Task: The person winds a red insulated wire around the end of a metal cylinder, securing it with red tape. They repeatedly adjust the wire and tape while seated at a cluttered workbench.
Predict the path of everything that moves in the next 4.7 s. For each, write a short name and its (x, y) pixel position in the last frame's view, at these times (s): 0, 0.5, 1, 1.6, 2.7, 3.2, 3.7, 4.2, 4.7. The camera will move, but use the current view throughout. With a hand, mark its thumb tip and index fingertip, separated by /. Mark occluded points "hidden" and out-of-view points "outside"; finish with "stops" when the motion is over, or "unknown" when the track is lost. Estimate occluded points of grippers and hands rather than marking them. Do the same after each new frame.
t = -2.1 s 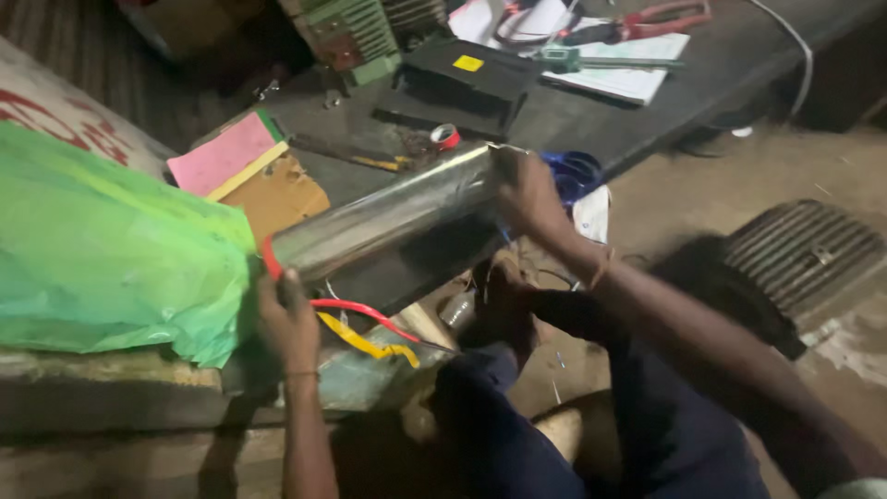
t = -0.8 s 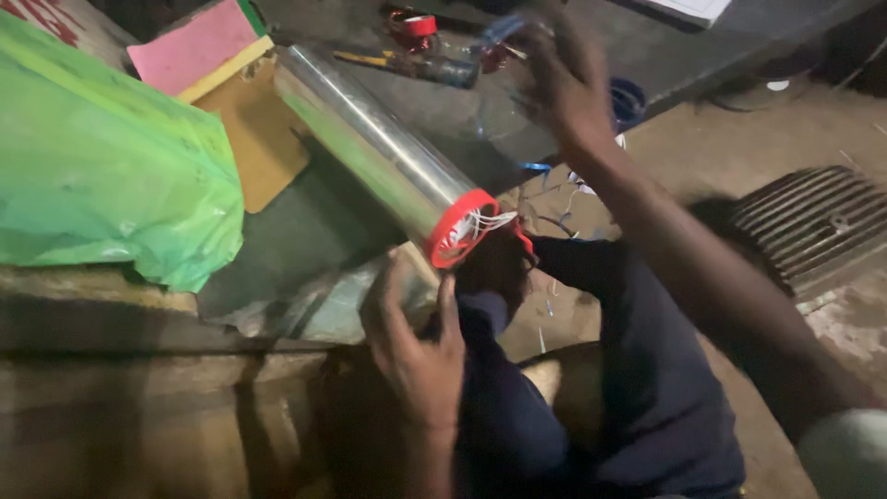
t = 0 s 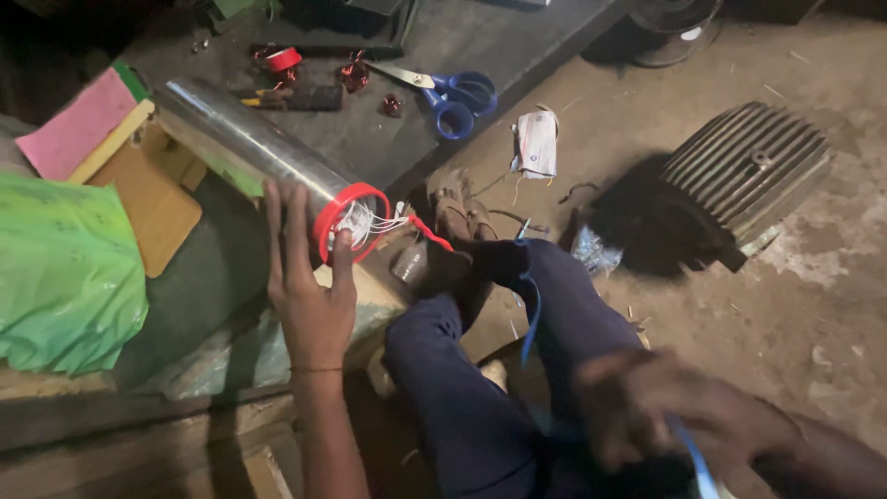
steel cylinder with red taped rim: (266, 166) (265, 168) (256, 190) (278, 224) (270, 176) (255, 159) (250, 156) (262, 175) (250, 182)
thin blue plastic strip: (679, 430) (538, 382) (551, 416) (595, 490) stops
left hand: (340, 231)/(297, 184) (330, 240)/(294, 191) (337, 275)/(261, 242) (317, 278)/(306, 279) (373, 247)/(339, 228) (339, 236)/(332, 234) (327, 253)/(315, 255) (295, 246)/(276, 204) (277, 257)/(258, 214)
right hand: (728, 464)/(671, 444) outside outside (353, 278)/(344, 256) (375, 237)/(367, 218) (379, 238)/(356, 201) (351, 246)/(325, 219) (375, 263)/(343, 236) (361, 279)/(330, 257)

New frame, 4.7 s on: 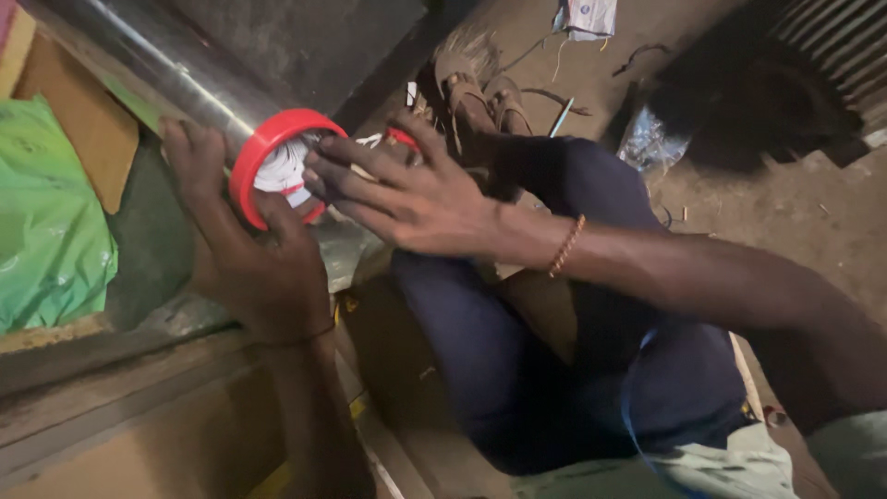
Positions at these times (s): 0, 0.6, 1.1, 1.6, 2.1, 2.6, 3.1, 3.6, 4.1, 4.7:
steel cylinder with red taped rim: (187, 86) (150, 71) (171, 101) (186, 115) (168, 115) (175, 106) (171, 89) (167, 96) (161, 104) (180, 107)
left hand: (248, 187)/(206, 135) (241, 180)/(202, 130) (271, 175)/(211, 139) (267, 187)/(171, 153) (277, 199)/(161, 169) (284, 213)/(159, 155) (256, 204)/(157, 154) (244, 204)/(173, 180) (238, 203)/(168, 181) (249, 204)/(170, 179)
right hand: (361, 203)/(317, 181) (271, 163)/(211, 92) (270, 152)/(205, 82) (266, 159)/(210, 70) (294, 172)/(263, 108) (331, 209)/(307, 191) (314, 206)/(281, 184) (368, 239)/(286, 208) (317, 238)/(267, 199) (335, 262)/(269, 198)

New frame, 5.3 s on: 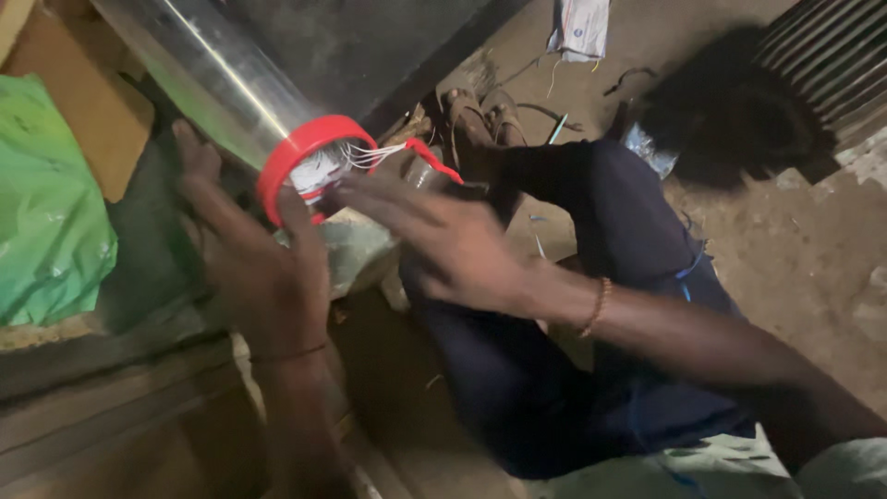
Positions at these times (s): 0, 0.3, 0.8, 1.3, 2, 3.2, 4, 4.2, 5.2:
steel cylinder with red taped rim: (229, 83) (226, 53) (209, 6) outside (223, 2) (215, 19) (206, 26) (213, 25) (218, 21)
red insulated wire with black lead: (435, 161) (423, 139) (402, 127) (408, 131) (442, 141) (412, 134) (326, 280) (347, 277) (330, 252)
left hand: (288, 184)/(202, 146) (351, 175)/(299, 147) (375, 155)/(382, 117) (378, 133)/(374, 126) (373, 146)/(372, 113) (354, 135)/(329, 99) (315, 200)/(291, 200) (337, 194)/(304, 195) (335, 173)/(311, 173)
right hand: (429, 266)/(349, 190) (439, 154)/(416, 130) (413, 146)/(416, 134) (431, 177)/(415, 143) (525, 171)/(502, 129) (480, 156)/(462, 132) (460, 204)/(442, 156) (375, 138)/(392, 64) (405, 161)/(358, 147)

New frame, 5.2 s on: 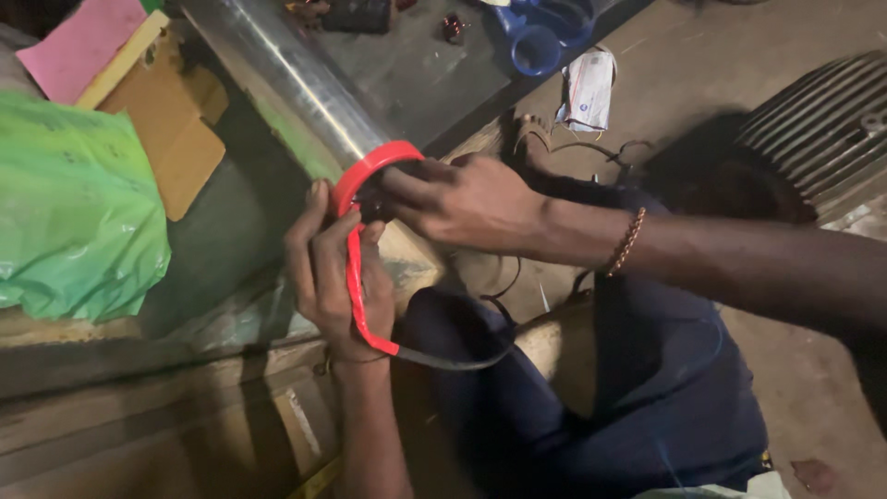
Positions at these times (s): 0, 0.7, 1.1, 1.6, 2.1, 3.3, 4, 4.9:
steel cylinder with red taped rim: (298, 97) (305, 99) (316, 88) (306, 127) (298, 149) (299, 170) (301, 163) (295, 152)
red insulated wire with black lead: (355, 284) (360, 279) (424, 248) (377, 185) (364, 188) hidden hidden hidden
left hand: (371, 217)/(352, 215) (367, 205)/(314, 175) (397, 198)/(352, 126) (343, 200)/(313, 169) (317, 216)/(289, 181) (329, 228)/(261, 187) (330, 227)/(255, 180) (336, 223)/(264, 169)
right hand: (428, 211)/(390, 197) (432, 230)/(392, 208) (472, 281)/(453, 223) (428, 225)/(423, 180) (396, 202)/(413, 171) (405, 232)/(364, 221) (394, 226)/(360, 217) (412, 226)/(368, 204)

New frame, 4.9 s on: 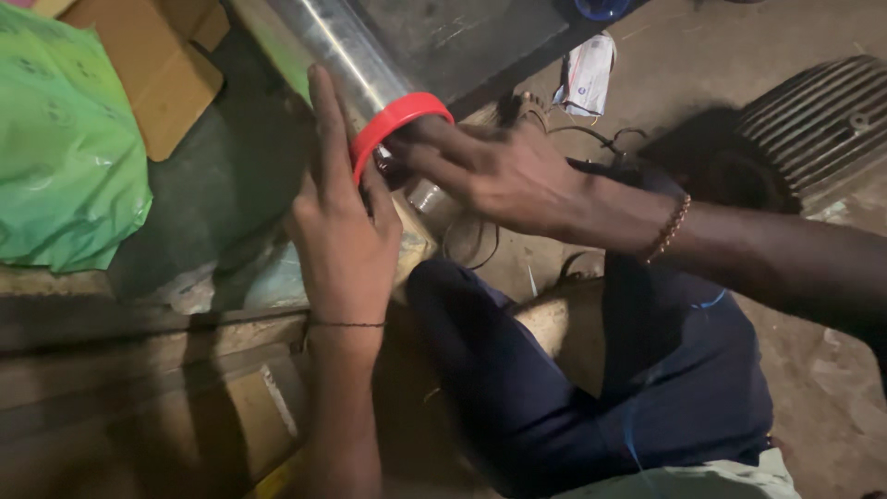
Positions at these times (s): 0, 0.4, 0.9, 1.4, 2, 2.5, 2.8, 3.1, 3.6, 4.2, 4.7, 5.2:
steel cylinder with red taped rim: (340, 67) (340, 64) (340, 62) (337, 50) (344, 44) (329, 26) (327, 24) (331, 27) (352, 29) (347, 44) (347, 64) (346, 65)
red insulated wire with black lead: hidden hidden hidden (445, 131) (447, 125) (448, 122) (449, 119) (449, 119) hidden hidden (376, 161) (374, 162)
left hand: (370, 164)/(310, 76) (371, 165)/(314, 65) (374, 165)/(313, 68) (378, 156)/(321, 60) (385, 149)/(324, 54) (384, 149)/(328, 51) (385, 152)/(330, 55) (384, 143)/(331, 56) (406, 133)/(355, 50) (400, 123)/(306, 87) (394, 148)/(300, 101) (393, 140)/(307, 99)
right hand: (450, 176)/(406, 145) (449, 160)/(389, 132) (438, 170)/(385, 139) (514, 170)/(474, 153) (461, 156)/(438, 135) (465, 166)/(425, 130) (484, 196)/(434, 167) (486, 185)/(416, 150) (511, 168)/(454, 131) (434, 115)/(444, 48) (427, 122)/(431, 37) (440, 125)/(432, 37)

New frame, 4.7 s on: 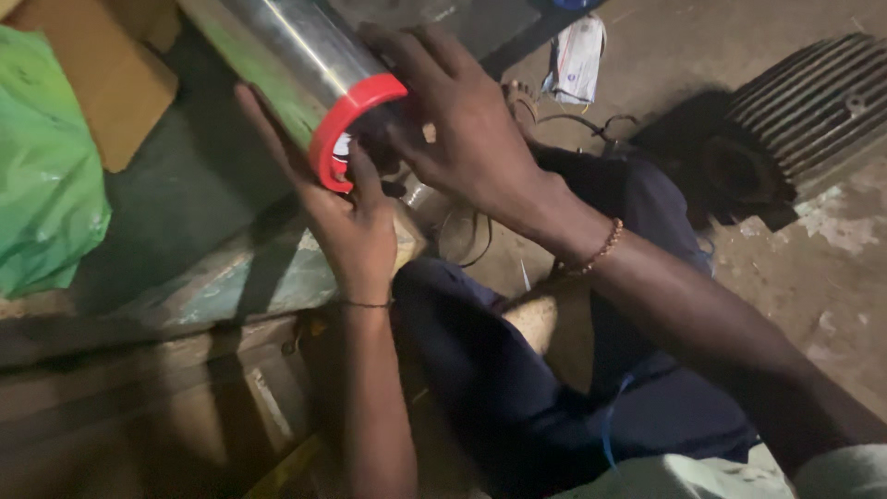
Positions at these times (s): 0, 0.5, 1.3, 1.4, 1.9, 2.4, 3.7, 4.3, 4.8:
steel cylinder with red taped rim: (294, 67) (293, 68) (291, 60) (290, 62) (281, 60) (246, 39) (233, 49) (210, 66) (252, 74)
red insulated wire with black lead: (340, 166) (337, 167) (329, 168) (327, 167) (316, 173) (336, 177) (334, 171) (314, 207) (342, 205)
left hand: (355, 153)/(249, 108) (353, 145)/(254, 106) (358, 134)/(241, 111) (350, 124)/(242, 103) (346, 142)/(290, 130) (336, 169)/(252, 85) (311, 176)/(281, 110) (299, 213)/(205, 153) (326, 212)/(233, 148)
right hand: (386, 126)/(380, 35) (401, 128)/(383, 35) (382, 125)/(377, 32) (381, 125)/(375, 30) (382, 134)/(368, 36) (363, 162)/(341, 36) (345, 169)/(309, 36) (349, 191)/(315, 91) (394, 153)/(315, 96)

